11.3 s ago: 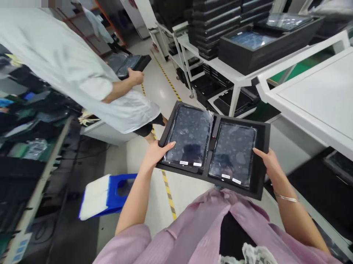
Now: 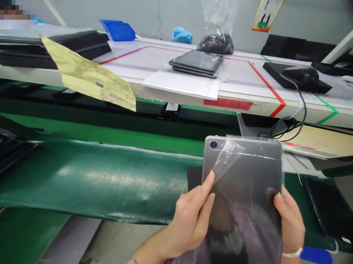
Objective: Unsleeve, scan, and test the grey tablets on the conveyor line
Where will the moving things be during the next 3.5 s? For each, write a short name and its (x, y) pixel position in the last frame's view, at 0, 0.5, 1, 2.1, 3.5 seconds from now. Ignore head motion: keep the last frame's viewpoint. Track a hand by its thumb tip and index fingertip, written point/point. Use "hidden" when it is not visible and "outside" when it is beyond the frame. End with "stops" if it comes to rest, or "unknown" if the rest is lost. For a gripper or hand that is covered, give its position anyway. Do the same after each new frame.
grey tablet with clear plastic film: (243, 202) (258, 198) (225, 193) (229, 192) (217, 186)
left hand: (209, 198)/(212, 171) (225, 232)/(240, 225) (195, 184)/(195, 180) unknown
right hand: (270, 192)/(264, 176) (290, 211)/(283, 188) (261, 211)/(260, 193) (270, 211)/(287, 203) (284, 217)/(274, 214)

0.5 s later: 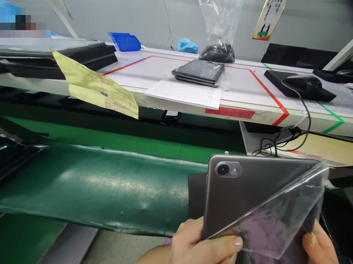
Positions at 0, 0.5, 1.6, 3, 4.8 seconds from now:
grey tablet with clear plastic film: (264, 216) (228, 209) (233, 211) (220, 201) (220, 251)
left hand: (228, 256)/(245, 250) (196, 197)/(197, 192) unknown
right hand: (300, 232)/(291, 205) (268, 232)/(266, 213) (278, 233)/(296, 226) (292, 238)/(282, 235) (272, 193)/(250, 180)

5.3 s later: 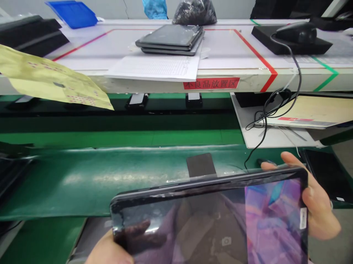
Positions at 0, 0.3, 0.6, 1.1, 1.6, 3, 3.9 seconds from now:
grey tablet with clear plastic film: (211, 218) (210, 219) (207, 220) (203, 203) (201, 180) (214, 168) (213, 167)
black corded barcode scanner: (266, 163) (266, 163) (266, 163) (266, 163) (266, 163) (249, 206) hidden

